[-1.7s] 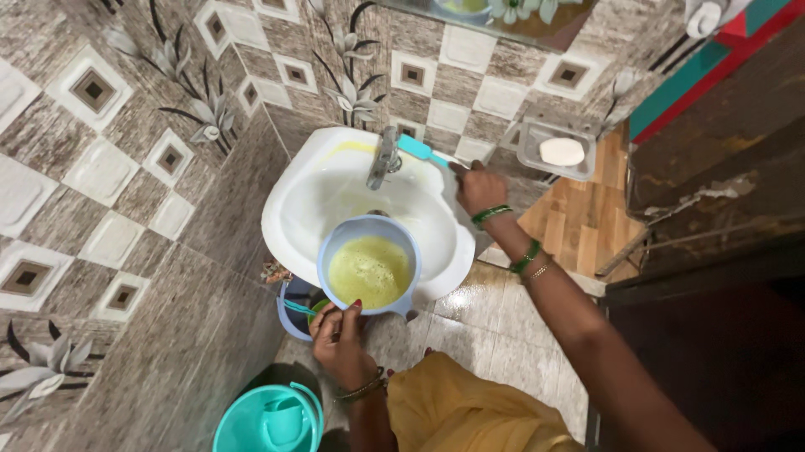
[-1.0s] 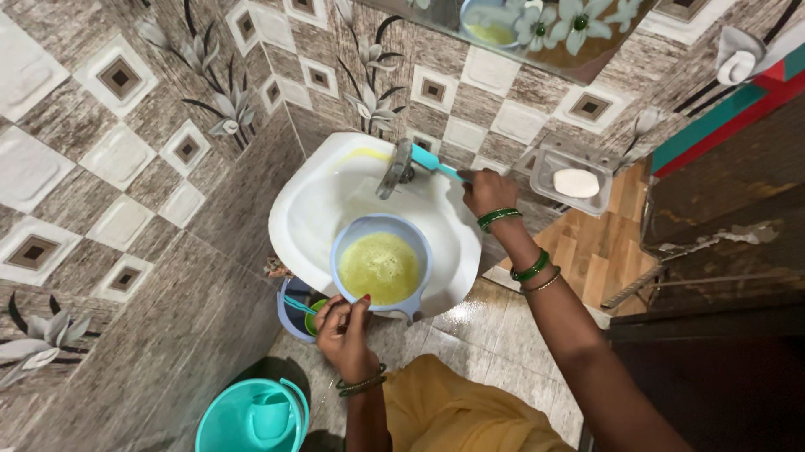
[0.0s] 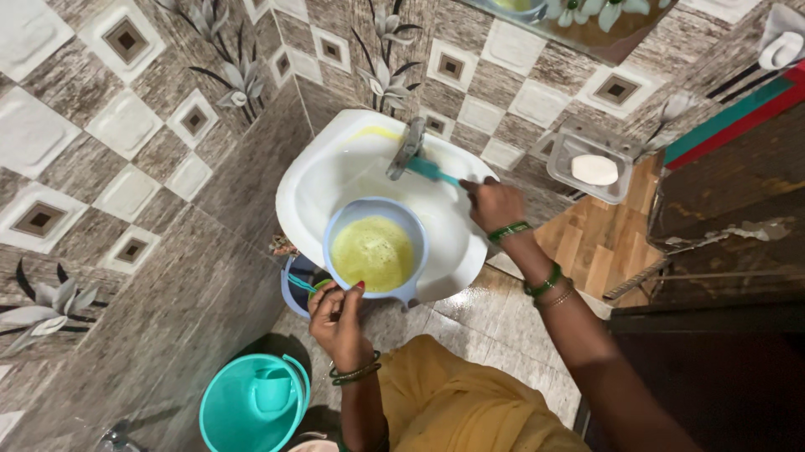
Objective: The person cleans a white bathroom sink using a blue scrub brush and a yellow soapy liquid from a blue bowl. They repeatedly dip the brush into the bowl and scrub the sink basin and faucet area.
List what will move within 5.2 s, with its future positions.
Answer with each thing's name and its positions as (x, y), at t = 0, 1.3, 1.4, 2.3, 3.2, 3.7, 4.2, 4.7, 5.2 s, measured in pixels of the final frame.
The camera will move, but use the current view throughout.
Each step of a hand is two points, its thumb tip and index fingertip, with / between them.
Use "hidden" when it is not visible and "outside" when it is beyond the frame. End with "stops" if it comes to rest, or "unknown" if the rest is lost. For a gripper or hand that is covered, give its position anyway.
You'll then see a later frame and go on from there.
light blue plastic bowl: (375, 249) (298, 239) (300, 236) (302, 235) (305, 237) (306, 237) (311, 236) stops
turquoise scrub brush: (435, 173) (378, 128) (375, 130) (366, 130) (392, 196) (386, 208) (380, 197) (384, 213) (388, 240)
left hand: (357, 289)/(354, 293) (288, 278)/(280, 284) (289, 274)/(283, 280) (293, 268)/(290, 276) (299, 273)/(297, 283) (302, 271)/(298, 282) (307, 271)/(301, 280) (315, 269)/(309, 278) (316, 268)/(311, 279)
right hand: (475, 199)/(462, 184) (384, 164)/(386, 157) (384, 165)/(385, 152) (389, 147)/(392, 147) (411, 215)/(408, 210) (405, 225)/(405, 222) (395, 222)/(395, 215) (410, 232)/(405, 224) (416, 252)/(412, 244)

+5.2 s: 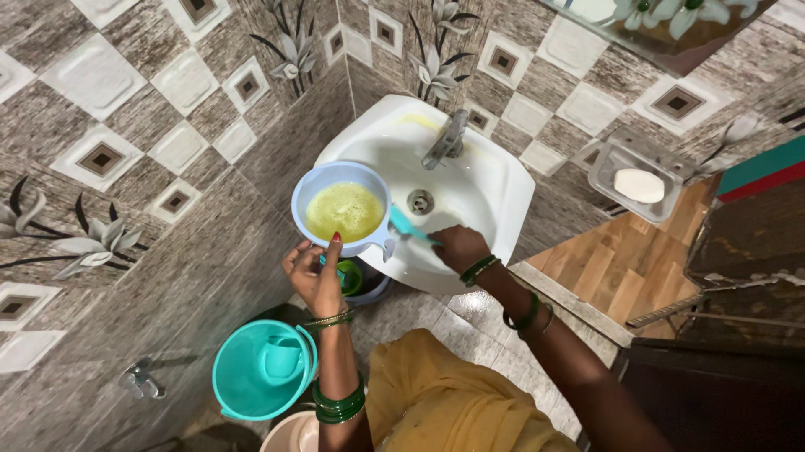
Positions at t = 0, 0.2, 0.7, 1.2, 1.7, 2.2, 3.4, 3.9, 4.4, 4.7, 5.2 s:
turquoise scrub brush: (410, 229) (410, 209) (409, 222) (429, 244) (423, 234) (420, 216) (419, 220) (416, 212) (413, 224) (418, 219) (424, 212)
right hand: (436, 245)/(433, 237) (431, 232)/(429, 227) (427, 240)/(428, 244) (442, 265)/(445, 270) (431, 251)/(434, 256) (431, 238)/(432, 242) (426, 239)/(428, 245) (417, 241)/(417, 246) (415, 245)/(418, 251) (418, 245)/(418, 250) (428, 243)/(427, 249)

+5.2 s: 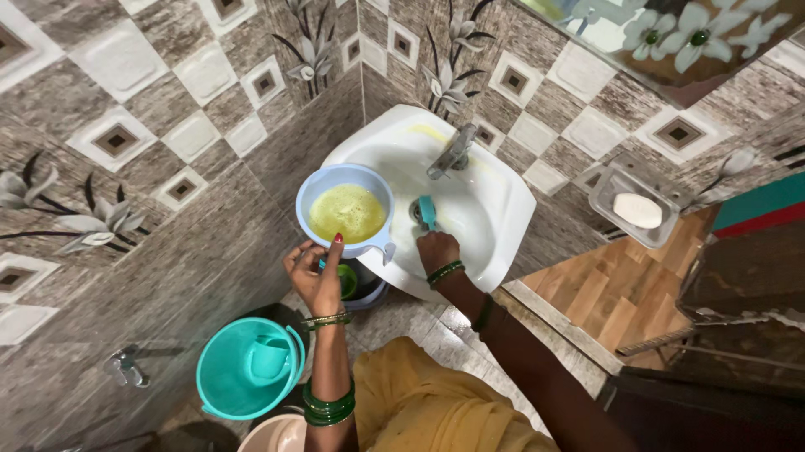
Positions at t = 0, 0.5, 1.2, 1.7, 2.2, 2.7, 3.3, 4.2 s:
turquoise scrub brush: (429, 215) (432, 227) (433, 222) (418, 240) (403, 236) (412, 233) (401, 209) (440, 251)
right hand: (431, 246)/(430, 252) (422, 255)/(423, 260) (430, 249)/(431, 255) (424, 267)/(424, 273) (427, 265)/(426, 263) (428, 244)/(410, 228) (415, 236)/(414, 237) (481, 257)/(458, 248)

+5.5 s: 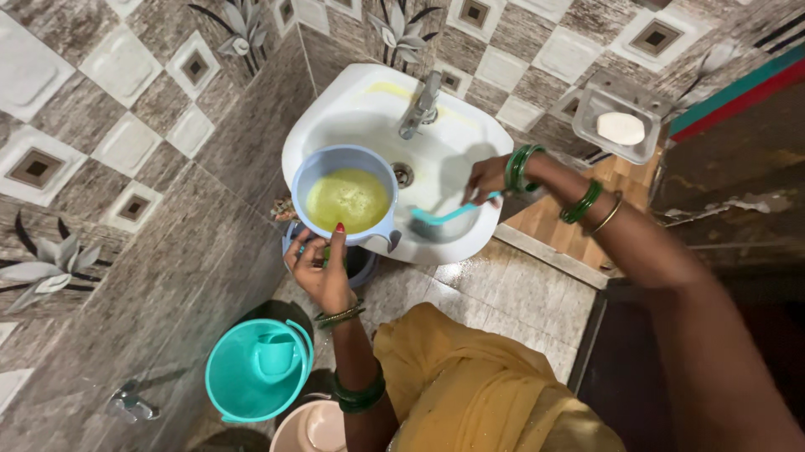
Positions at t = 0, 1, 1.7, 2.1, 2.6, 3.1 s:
turquoise scrub brush: (445, 216) (459, 199) (450, 194) (427, 172) (433, 181) (452, 182)
right hand: (474, 206)/(462, 205) (495, 204)/(480, 196) (477, 205)/(472, 201) (456, 195)/(451, 191) (455, 200)/(451, 198) (472, 210)/(472, 194)

